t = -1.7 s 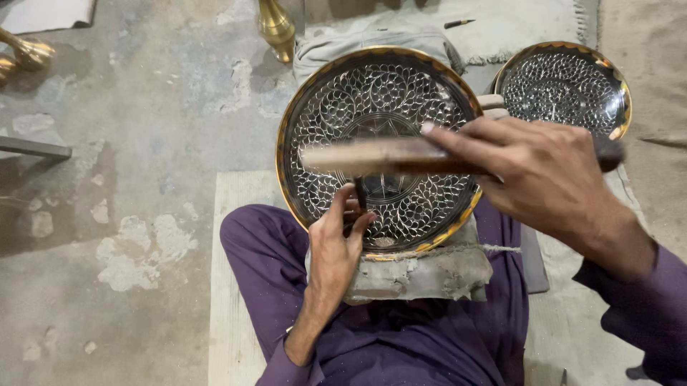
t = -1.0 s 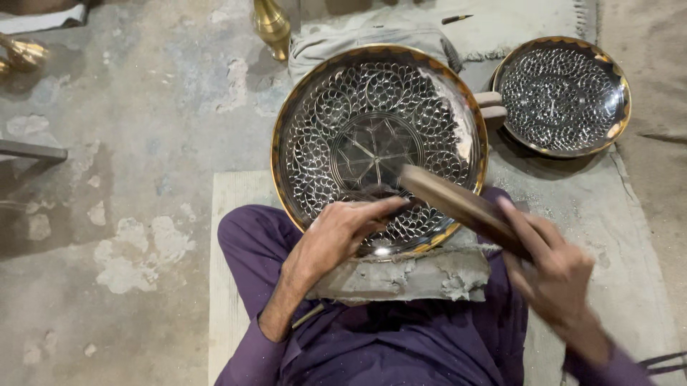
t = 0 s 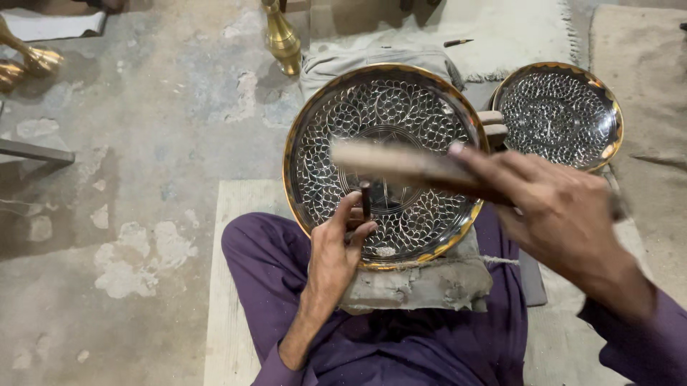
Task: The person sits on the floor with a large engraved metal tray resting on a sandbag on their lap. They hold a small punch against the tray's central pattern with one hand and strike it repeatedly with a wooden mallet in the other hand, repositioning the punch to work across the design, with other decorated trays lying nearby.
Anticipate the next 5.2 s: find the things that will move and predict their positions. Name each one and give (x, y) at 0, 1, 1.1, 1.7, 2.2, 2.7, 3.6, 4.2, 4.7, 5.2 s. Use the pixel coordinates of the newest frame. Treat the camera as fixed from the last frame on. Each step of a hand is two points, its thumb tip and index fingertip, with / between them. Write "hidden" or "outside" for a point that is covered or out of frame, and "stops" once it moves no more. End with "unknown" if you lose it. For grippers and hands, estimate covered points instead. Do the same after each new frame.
wooden mallet stick: (462, 176) (575, 227) (570, 210) (502, 210) (491, 213) (468, 263) (499, 270) (568, 256) (512, 180) (572, 218)
small dark metal punch: (366, 202) (365, 200) (377, 205) (387, 205) (383, 202) (398, 223) (365, 201) (331, 199) (338, 195) (339, 177)
left hand: (373, 221)/(364, 193) (366, 227)/(364, 188) (372, 228)/(380, 192) (371, 229)/(382, 198) (371, 229)/(378, 193) (369, 238)/(406, 215) (356, 220)/(362, 188) (345, 211)/(323, 178) (353, 196)/(337, 169) (355, 197)/(336, 161)
right hand: (489, 191)/(460, 149) (463, 269)/(476, 253) (478, 267)/(487, 248) (498, 254)/(523, 203) (503, 264)/(513, 204) (493, 313)/(498, 260) (513, 313)/(530, 266) (488, 261)/(499, 253) (463, 201)/(477, 198) (492, 232)/(508, 221)

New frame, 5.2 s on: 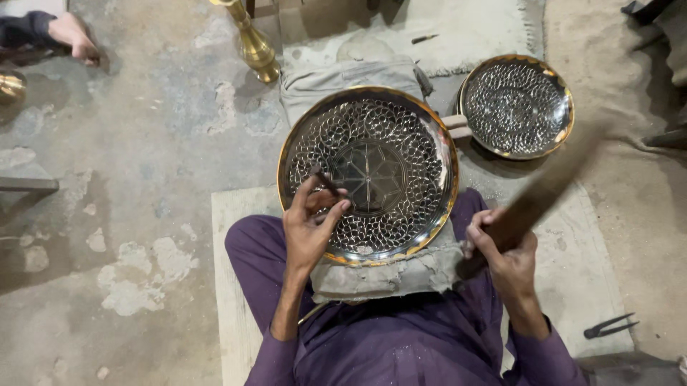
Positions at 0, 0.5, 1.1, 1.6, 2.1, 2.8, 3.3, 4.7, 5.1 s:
wooden mallet stick: (531, 204) (469, 158) (450, 156) (450, 156) (436, 140) (438, 145) (418, 149) (434, 158) (457, 158)
small dark metal punch: (328, 183) (361, 176) (377, 179) (375, 178) (362, 178) (357, 185) (347, 192) (366, 191) (377, 178)
left hand: (345, 199)/(324, 168) (366, 196)/(355, 162) (371, 199)/(373, 168) (369, 198)/(370, 168) (366, 195)/(361, 170) (364, 198)/(352, 171) (358, 202)/(342, 185) (368, 204)/(358, 179) (374, 196)/(376, 167)
right hand: (468, 221)/(480, 210) (461, 222)/(472, 180) (477, 195)/(477, 150) (478, 170)/(468, 140) (465, 148)/(444, 114) (456, 151)/(426, 121) (438, 146)/(405, 125) (463, 165)/(449, 134) (495, 195)/(487, 154)

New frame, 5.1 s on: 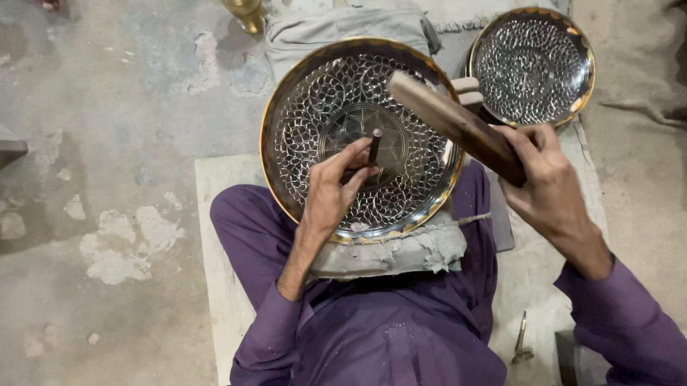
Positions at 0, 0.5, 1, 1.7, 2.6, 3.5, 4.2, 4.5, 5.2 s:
wooden mallet stick: (462, 129) (447, 124) (443, 140) (463, 170) (449, 163) (473, 147) (432, 134) (434, 104) (403, 107)
small dark metal punch: (374, 148) (380, 151) (393, 155) (408, 167) (396, 165) (350, 158) (361, 154) (359, 149) (360, 148)
left hand: (370, 167)/(372, 136) (374, 173)/(375, 140) (382, 174)/(392, 141) (383, 184)/(405, 156) (381, 184)/(399, 153) (363, 176)/(344, 146) (361, 176)/(352, 147) (361, 170)/(352, 139) (365, 169)/(357, 140)
right hand: (499, 171)/(495, 125) (478, 165)/(481, 117) (490, 158)/(485, 133) (483, 196)/(491, 175) (485, 195)/(482, 173) (449, 213)/(458, 176) (468, 140)/(440, 114) (464, 147)/(465, 97) (459, 136)/(425, 79)

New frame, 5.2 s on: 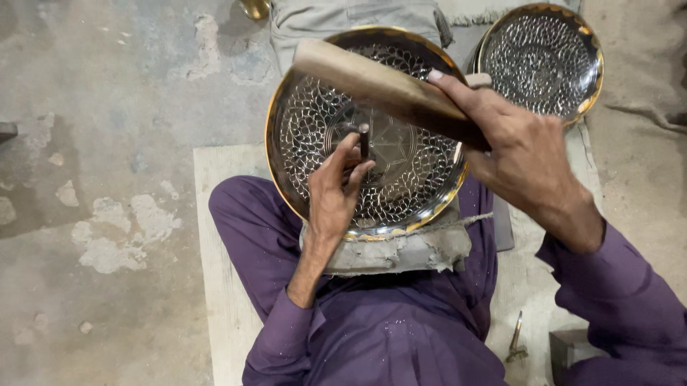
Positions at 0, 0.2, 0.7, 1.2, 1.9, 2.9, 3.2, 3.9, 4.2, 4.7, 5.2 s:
wooden mallet stick: (413, 102) (414, 103) (451, 123) (465, 112) (484, 135) (453, 131) (448, 127) (461, 158) (454, 176) (464, 242) (485, 265)
small dark metal punch: (364, 143) (361, 143) (373, 141) (388, 149) (376, 138) (373, 143) (378, 145) (387, 151) (395, 157) (411, 187) (407, 191)
left hand: (368, 164)/(361, 134) (370, 167)/(355, 135) (368, 164)/(366, 133) (370, 168)/(389, 131) (370, 164)/(374, 127) (365, 163)/(366, 130) (373, 168)/(372, 132) (372, 172)/(388, 135) (376, 176)/(397, 142) (383, 177)/(416, 175) (373, 172)/(415, 177)
right hand: (469, 133)/(438, 73) (470, 132)/(437, 79) (499, 144)/(464, 99) (484, 159)/(484, 117) (489, 188)/(508, 138) (479, 138)/(456, 107) (479, 143)/(464, 102) (486, 211)/(497, 168) (482, 230)/(491, 188) (436, 275)/(477, 254) (436, 272)/(467, 261)

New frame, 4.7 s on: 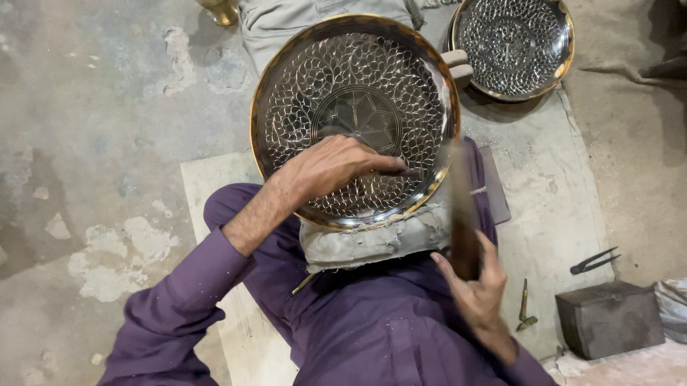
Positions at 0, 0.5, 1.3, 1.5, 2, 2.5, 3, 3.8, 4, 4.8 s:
wooden mallet stick: (463, 220) (485, 239) (450, 230) (448, 229) (478, 225) (561, 227) (478, 123) (441, 132) (489, 116) (464, 122)
small dark metal punch: (404, 173) (400, 177) (401, 178) (402, 174) (393, 162) (367, 130) (378, 138) (377, 138) (375, 135) (379, 139)
left hand: (375, 166)/(407, 160) (364, 162)/(406, 161) (365, 165)/(408, 165) (372, 171)/(400, 161) (353, 163)/(399, 149) (362, 156)/(364, 115) (365, 160)/(377, 123) (365, 161)/(375, 122) (362, 160)/(368, 122) (359, 163)/(378, 124)
right hand: (439, 256)/(476, 229) (438, 252)/(468, 238) (426, 257)/(453, 233) (427, 259)/(454, 235) (437, 252)/(464, 233) (461, 228)/(477, 207) (470, 179)/(491, 138) (482, 148)/(473, 122) (489, 147)/(494, 100) (482, 164)/(492, 116)

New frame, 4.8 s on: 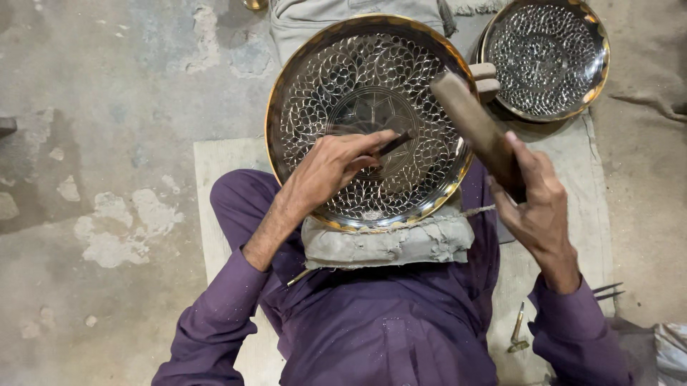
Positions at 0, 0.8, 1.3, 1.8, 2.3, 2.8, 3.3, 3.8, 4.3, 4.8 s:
wooden mallet stick: (481, 137) (532, 133) (469, 148) (518, 139) (531, 137) (519, 154) (492, 157) (488, 162) (495, 174) (504, 104)
small dark metal punch: (393, 144) (391, 147) (392, 144) (391, 148) (391, 147) (391, 150) (391, 150) (389, 152) (388, 152) (316, 147)
left hand: (370, 165)/(394, 129) (373, 167)/(389, 131) (375, 167)/(391, 130) (374, 167)/(392, 132) (373, 168)/(390, 131) (368, 170)/(392, 136) (371, 170)/(393, 135) (370, 170)/(391, 137) (367, 169)/(388, 139) (329, 156)/(314, 137)
right hand: (494, 182)/(511, 134) (499, 174)/(531, 132) (505, 166)/(503, 135) (498, 176)/(528, 132) (498, 174)/(520, 147) (497, 178)/(524, 141) (504, 185)/(512, 148) (500, 188)/(506, 153) (490, 190)/(496, 162) (470, 152)/(489, 127)

